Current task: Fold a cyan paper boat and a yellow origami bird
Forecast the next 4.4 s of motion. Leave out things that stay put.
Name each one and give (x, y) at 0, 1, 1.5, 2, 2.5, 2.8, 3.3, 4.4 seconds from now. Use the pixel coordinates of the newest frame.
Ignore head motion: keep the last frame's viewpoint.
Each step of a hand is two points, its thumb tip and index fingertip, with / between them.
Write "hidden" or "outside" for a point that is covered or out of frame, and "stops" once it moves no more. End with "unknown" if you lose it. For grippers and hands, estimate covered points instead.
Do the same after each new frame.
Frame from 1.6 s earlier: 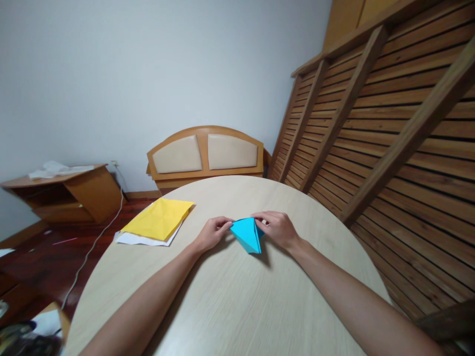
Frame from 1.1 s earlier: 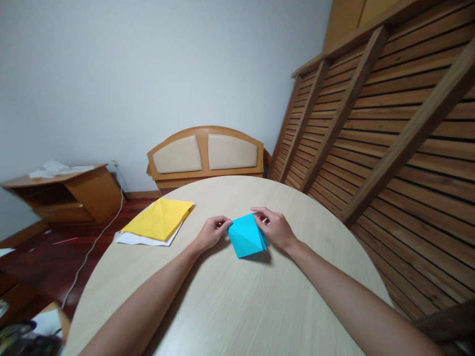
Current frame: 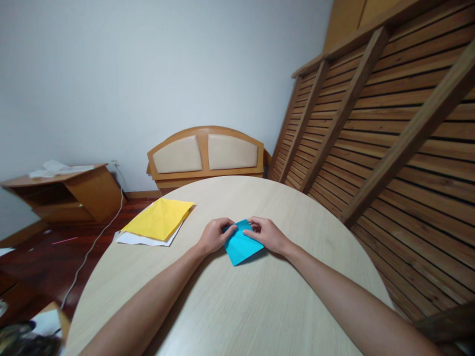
cyan origami paper: (242, 243) (242, 237) (246, 241) (245, 239) (249, 236) (247, 234) (247, 234) (240, 232)
left hand: (236, 226)/(236, 229) (230, 221)/(229, 222) (243, 241)/(246, 235) (236, 233)/(241, 227) (243, 241)/(249, 232) (240, 242)/(246, 230) (242, 242)/(248, 228) (239, 238)/(241, 227)
right hand: (242, 232)/(243, 228) (245, 230)/(243, 223) (243, 233)/(239, 222) (243, 244)/(244, 221) (242, 243)/(245, 221) (250, 242)/(250, 222) (245, 239)/(242, 223) (250, 239)/(245, 234)

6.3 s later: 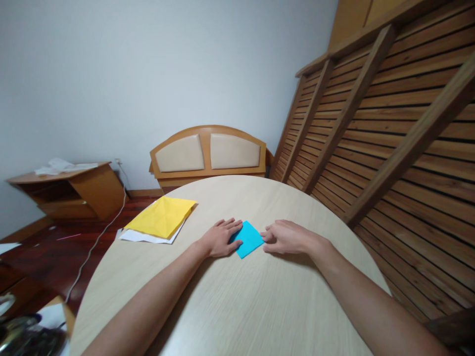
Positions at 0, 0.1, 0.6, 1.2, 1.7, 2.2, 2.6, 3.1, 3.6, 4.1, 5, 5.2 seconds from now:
left hand: (243, 244)/(245, 225) (242, 244)/(246, 225) (242, 244)/(249, 226) (237, 236)/(241, 236) (243, 247)/(248, 237) (242, 246)/(247, 236) (242, 247)/(247, 236) (245, 246)/(246, 239) (245, 238)/(243, 239) (243, 233)/(241, 226) (237, 230)/(241, 223) (236, 231)/(244, 226)
right hand: (266, 246)/(275, 250) (265, 243)/(273, 248) (250, 246)/(244, 226) (254, 241)/(249, 221) (254, 238)/(250, 222) (251, 248)/(246, 237) (250, 245)/(247, 237) (250, 241)/(250, 240) (253, 241)/(252, 240) (253, 232)/(255, 237) (254, 227)/(252, 230) (254, 228)/(252, 226)

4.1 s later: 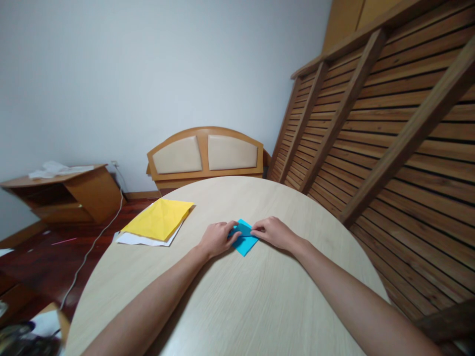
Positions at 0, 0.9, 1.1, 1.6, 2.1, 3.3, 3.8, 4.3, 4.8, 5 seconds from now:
left hand: (240, 233)/(238, 227) (234, 231)/(237, 224) (233, 232)/(240, 226) (232, 236)/(242, 232) (234, 233)/(237, 228) (232, 232)/(236, 223) (235, 241)/(240, 243) (239, 246)/(244, 242) (232, 240)/(226, 246) (231, 239)/(224, 246)
right hand: (249, 232)/(252, 237) (251, 228)/(249, 230) (251, 228)/(248, 227) (242, 237)/(241, 235) (245, 242)/(240, 235) (245, 238)/(241, 226) (247, 236)/(244, 224) (249, 233)/(247, 222) stops

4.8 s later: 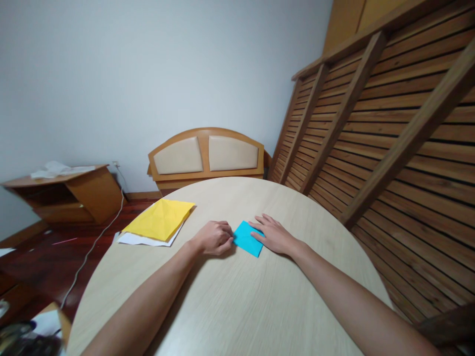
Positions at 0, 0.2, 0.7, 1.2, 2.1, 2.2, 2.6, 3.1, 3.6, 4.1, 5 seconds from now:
cyan origami paper: (249, 238) (249, 238) (250, 237) (247, 247) (251, 237) (251, 236) (250, 236) (250, 238) (250, 238) (251, 238) (242, 221)
left hand: (233, 241)/(227, 247) (232, 240)/(225, 246) (234, 237)/(226, 243) (240, 248)/(248, 234) (240, 248)/(242, 243) (240, 247)/(240, 244) (239, 247)/(242, 243) (239, 248)/(242, 243) (240, 248)/(242, 243) (240, 238)/(242, 234) (231, 220)/(231, 219)
right hand: (251, 233)/(248, 222) (251, 233)/(248, 222) (252, 232)/(250, 221) (249, 240)/(243, 228) (259, 220)/(262, 230) (259, 222)/(263, 228) (262, 224)/(263, 227) (262, 226)/(265, 229) (258, 228)/(258, 226) (254, 225)/(253, 223) (252, 226)/(250, 222)

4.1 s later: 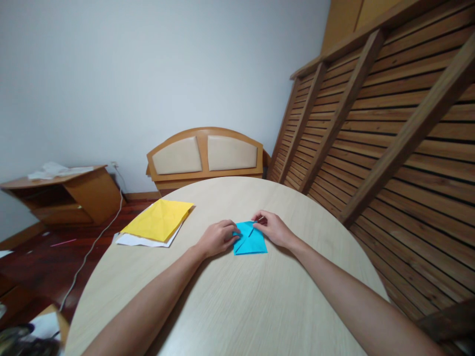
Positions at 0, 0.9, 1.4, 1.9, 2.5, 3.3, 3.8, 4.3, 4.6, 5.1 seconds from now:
cyan origami paper: (249, 238) (241, 221) (243, 221) (245, 231) stops
left hand: (238, 238)/(241, 234) (230, 220)/(230, 219) (227, 222)/(230, 221) (228, 233)/(238, 233) (236, 240)/(236, 240) (236, 234)/(235, 235) (236, 231)/(233, 235) (234, 232)/(236, 224) (235, 233)/(238, 224) (236, 236)/(242, 229)
right hand: (252, 225)/(252, 222) (250, 225)/(249, 222) (258, 223)/(251, 222) (258, 232)/(248, 230) (254, 242)/(245, 238) (253, 231)/(257, 238) (252, 229)/(257, 237) (254, 232)/(247, 223) (252, 233)/(246, 223) (244, 242)/(238, 225)

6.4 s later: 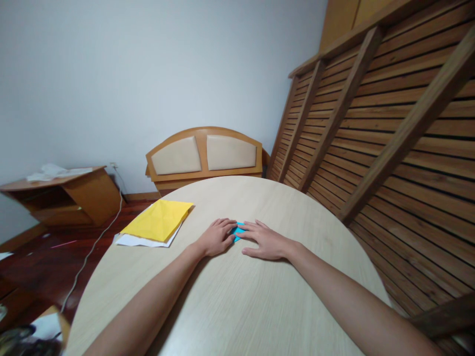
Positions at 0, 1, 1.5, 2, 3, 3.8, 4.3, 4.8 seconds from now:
right hand: (243, 253)/(233, 238) (244, 247)/(243, 230) (247, 230)/(245, 229) (245, 239)/(242, 227) (249, 228)/(246, 228) (247, 237)/(243, 235) (246, 237)/(243, 235) (245, 234)/(245, 236)

